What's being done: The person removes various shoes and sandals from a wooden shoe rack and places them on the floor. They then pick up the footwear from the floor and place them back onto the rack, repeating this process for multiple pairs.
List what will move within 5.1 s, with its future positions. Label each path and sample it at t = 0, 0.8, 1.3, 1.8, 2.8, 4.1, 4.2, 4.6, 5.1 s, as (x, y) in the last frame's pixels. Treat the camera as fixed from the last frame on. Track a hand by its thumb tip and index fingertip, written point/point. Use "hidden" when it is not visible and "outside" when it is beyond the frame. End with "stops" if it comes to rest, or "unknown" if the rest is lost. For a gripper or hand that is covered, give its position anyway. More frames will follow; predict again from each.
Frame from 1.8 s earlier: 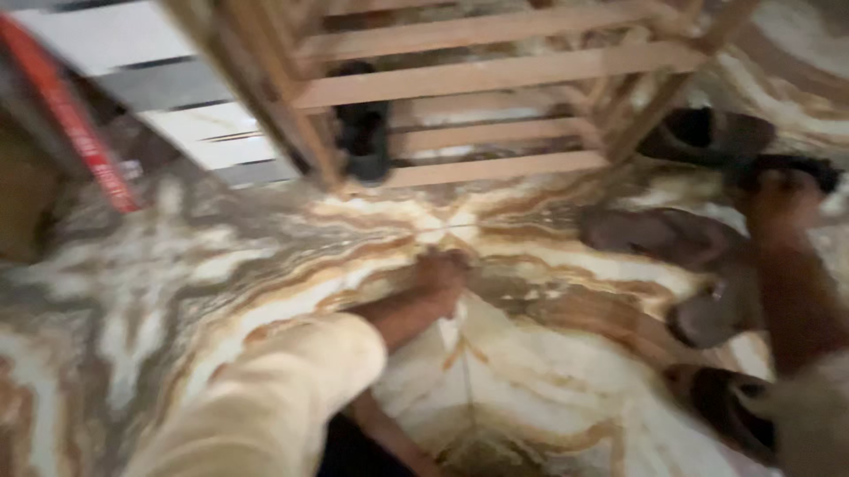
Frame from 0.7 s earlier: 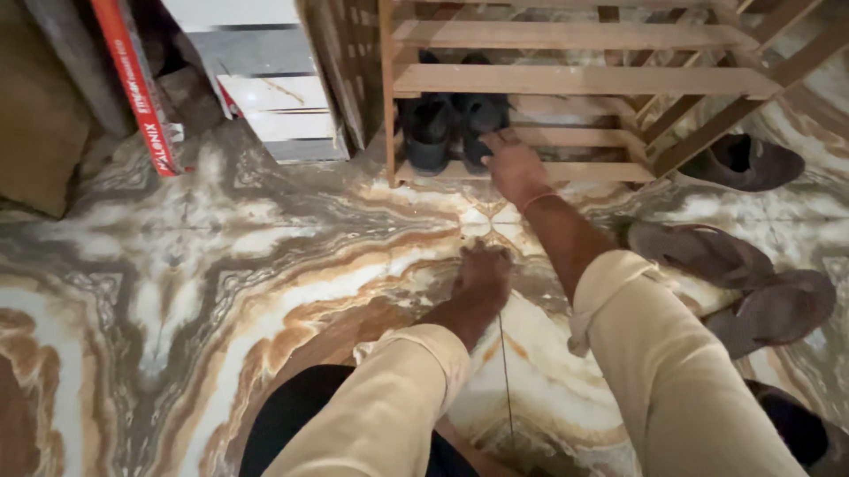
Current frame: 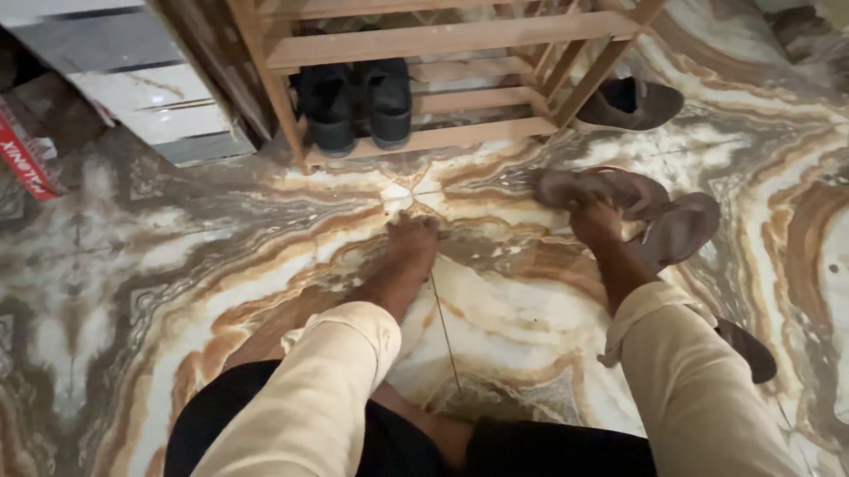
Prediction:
brown flip-flop: (600, 191) (525, 204) (526, 197) (464, 77) (457, 93) stops
brown flip-flop: (677, 232) (677, 232) (677, 232) (677, 232) (676, 235) (526, 100) stops
brown loafer with tan sole: (746, 351) (746, 351) (746, 351) (746, 351) (746, 351) (746, 351) (746, 351) (737, 373) (527, 260)
left hand: (423, 257)/(428, 225) (428, 231)/(428, 222) (429, 232)/(430, 221) (431, 235)/(430, 225) (424, 250)/(432, 222) (431, 244)/(433, 226) (428, 256)/(433, 225) (428, 251)/(426, 232) (415, 255)/(411, 260)
right hand: (572, 205)/(574, 192) (489, 231)/(535, 216) (488, 226)/(526, 217) (446, 128)/(460, 110) (609, 247)/(660, 252) (535, 242)/(561, 206) (577, 270)/(609, 243) (617, 310)/(625, 302) (467, 292)/(473, 278)

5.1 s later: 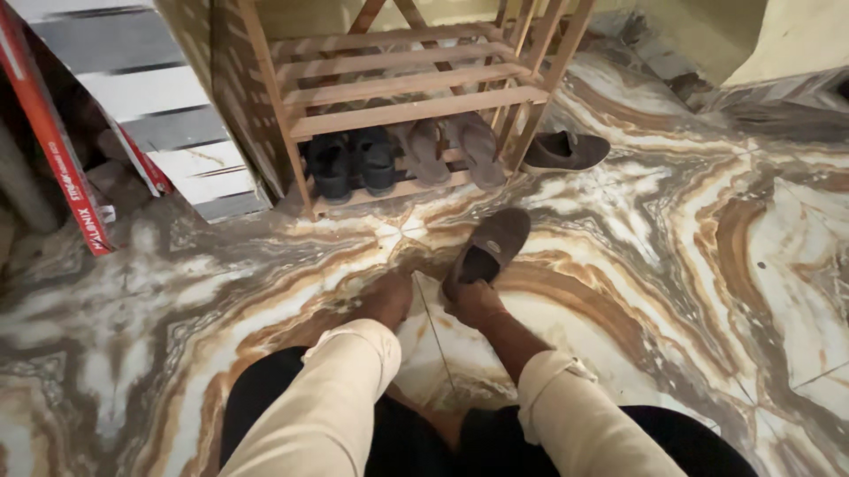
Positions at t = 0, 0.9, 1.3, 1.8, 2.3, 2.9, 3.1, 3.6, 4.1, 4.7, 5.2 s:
brown loafer with tan sole: (487, 254) (441, 256) (438, 249) (431, 241) (448, 214) (470, 172) (460, 161) (342, 76) stops
brown loafer with tan sole: (565, 151) (565, 151) (565, 151) (565, 151) (565, 151) (565, 151) (565, 151) (565, 151) (565, 151) (573, 154) (583, 249)
left hand: (404, 276)/(401, 282) (398, 279)/(396, 285) (401, 275)/(397, 279) (412, 255)/(401, 254) (433, 237)/(429, 243) (424, 190)/(435, 181) (430, 197)/(444, 191) (449, 225)/(457, 222) (466, 248)/(469, 259) (454, 241)/(458, 256) (463, 246)/(466, 256)
right hand: (451, 307)/(456, 296) (420, 316)/(412, 313) (416, 308)/(414, 307) (392, 298)/(390, 297) (432, 279)/(428, 267) (457, 245)/(477, 240) (445, 242)/(468, 217) (351, 111)/(368, 97) (454, 139)/(463, 134) (541, 177)/(556, 167) (548, 269)/(568, 282)

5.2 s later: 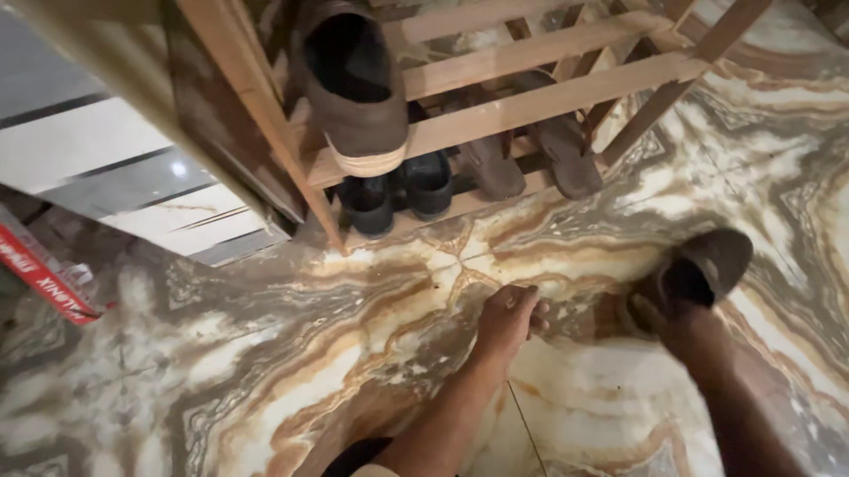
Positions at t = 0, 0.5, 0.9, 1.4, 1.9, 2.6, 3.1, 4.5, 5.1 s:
brown loafer with tan sole: (692, 278) (637, 211) (463, 83) (434, 68) (437, 77) (436, 81) (440, 84) (765, 247) (704, 200)
left hand: (534, 292)/(537, 302) (538, 296)/(542, 306) (538, 296)/(541, 305) (537, 294)/(539, 302) (530, 289)/(533, 303) (532, 289)/(534, 300) (461, 236)/(439, 213) (430, 188)/(396, 149) (506, 248)/(505, 235)
right hand: (641, 304)/(665, 315) (621, 331)/(638, 319) (487, 141)/(509, 107) (444, 116)/(467, 80) (442, 117)/(465, 74) (438, 124)/(462, 77) (434, 131)/(455, 95) (764, 308)/(771, 313) (515, 217)/(535, 151)

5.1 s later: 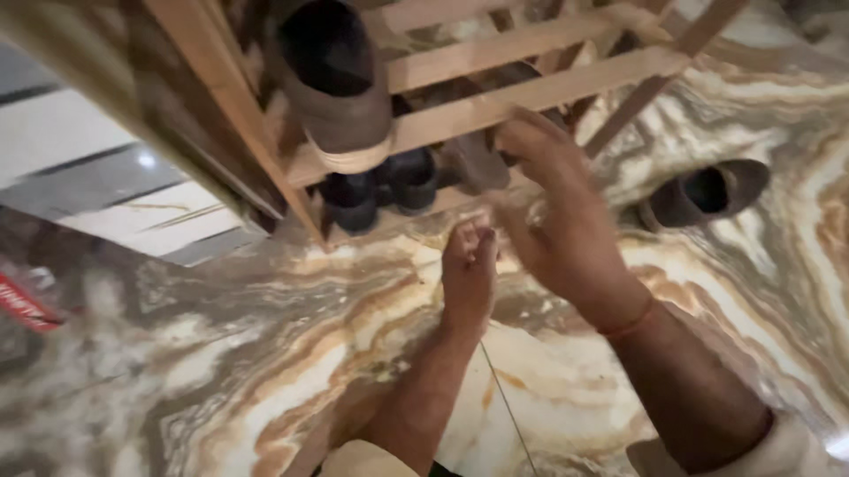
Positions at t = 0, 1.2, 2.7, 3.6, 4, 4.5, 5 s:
black lace-up shoe: (349, 196) (349, 196) (349, 196) (325, 168) (481, 226) (655, 170) (634, 173)
black lace-up shoe: (409, 167) (409, 167) (409, 167) (374, 139) (533, 221) (722, 165) (701, 172)
brown flip-flop: (475, 148) (475, 148) (711, 220) (734, 244) stops
brown flip-flop: (541, 106) (541, 106) (758, 206) (773, 230) (778, 239) stops
brown loafer with tan sole: (334, 77) (732, 222) (674, 229) stops
left hand: (489, 229)/(487, 217) (475, 235)/(479, 228) (482, 236)/(487, 232) (451, 266)/(458, 270) (466, 269)/(473, 266) (484, 259)/(486, 266) (502, 268)/(505, 271)
right hand: (497, 194)/(516, 127) (681, 237)/(715, 224) (779, 220)/(784, 217) (352, 227)/(351, 191) (533, 309)/(545, 270) (678, 237)/(670, 207) (573, 323)/(584, 296)

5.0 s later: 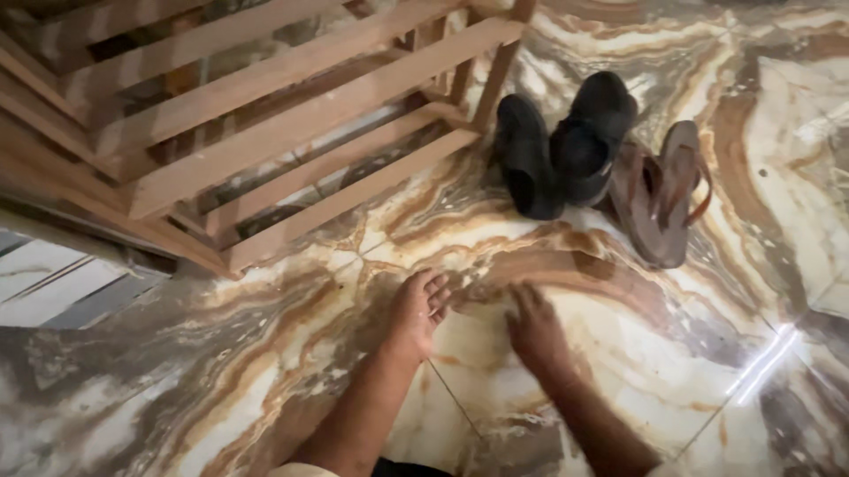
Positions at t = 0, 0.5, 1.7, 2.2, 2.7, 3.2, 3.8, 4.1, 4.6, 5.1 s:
black lace-up shoe: (527, 155) (527, 155) (527, 155) (527, 155) (527, 155) (516, 174) (304, 189) (246, 202) stops
left hand: (430, 273)/(436, 274) (461, 241)/(463, 244) (439, 247)/(434, 239) (414, 250)/(413, 241) (420, 249)/(417, 238) (427, 245)/(427, 235) (329, 234)/(313, 223) (284, 247)/(264, 241) (286, 241)/(257, 231) (317, 232)/(296, 221)
right hand: (508, 311)/(513, 283) (496, 322)/(498, 299) (476, 324)/(469, 308) (494, 280)/(503, 259) (525, 225)/(524, 197) (519, 221)/(532, 214) (353, 250)/(351, 236) (298, 245)/(290, 233) (357, 236)/(361, 191) (572, 193)/(590, 182)

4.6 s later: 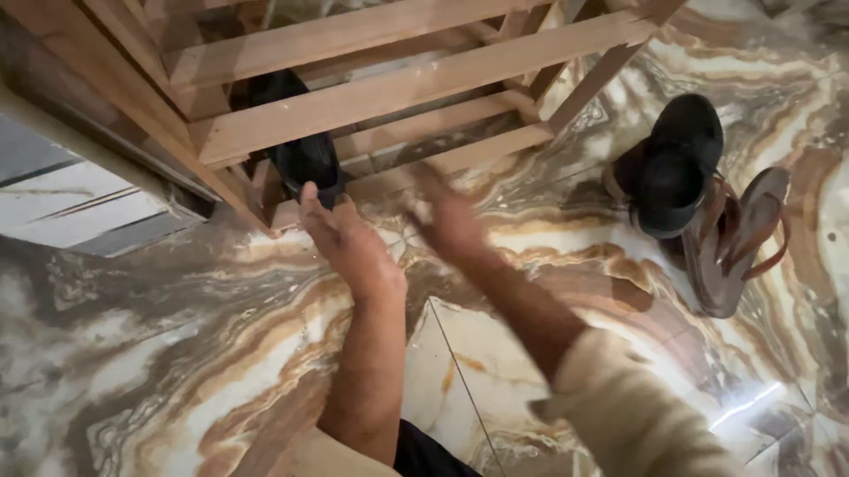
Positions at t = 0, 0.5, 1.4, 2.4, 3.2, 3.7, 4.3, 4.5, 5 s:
black lace-up shoe: (677, 166) (670, 151) (381, 128) stops
brown flip-flop: (710, 245) (710, 245) (710, 245) (697, 199) (471, 90) (458, 115) stops
brown flip-flop: (753, 232) (753, 232) (753, 232) (753, 232) (753, 232) (753, 232) (745, 229) (757, 234) (583, 166)
left hand: (344, 205)/(312, 186) (376, 201)/(353, 184) (380, 208)/(369, 197) (420, 206)/(410, 191) (423, 207)/(417, 192) (431, 206)/(425, 193) (442, 211)/(436, 197) (445, 216)/(439, 200) (448, 216)/(441, 201)
right hand: (409, 212)/(423, 167) (638, 215)/(659, 208) (391, 189)/(399, 174) (689, 228)/(708, 222) (469, 132)/(470, 119) (530, 215)/(549, 187) (688, 286)/(713, 294) (692, 281)/(714, 286) (552, 250)/(581, 238)

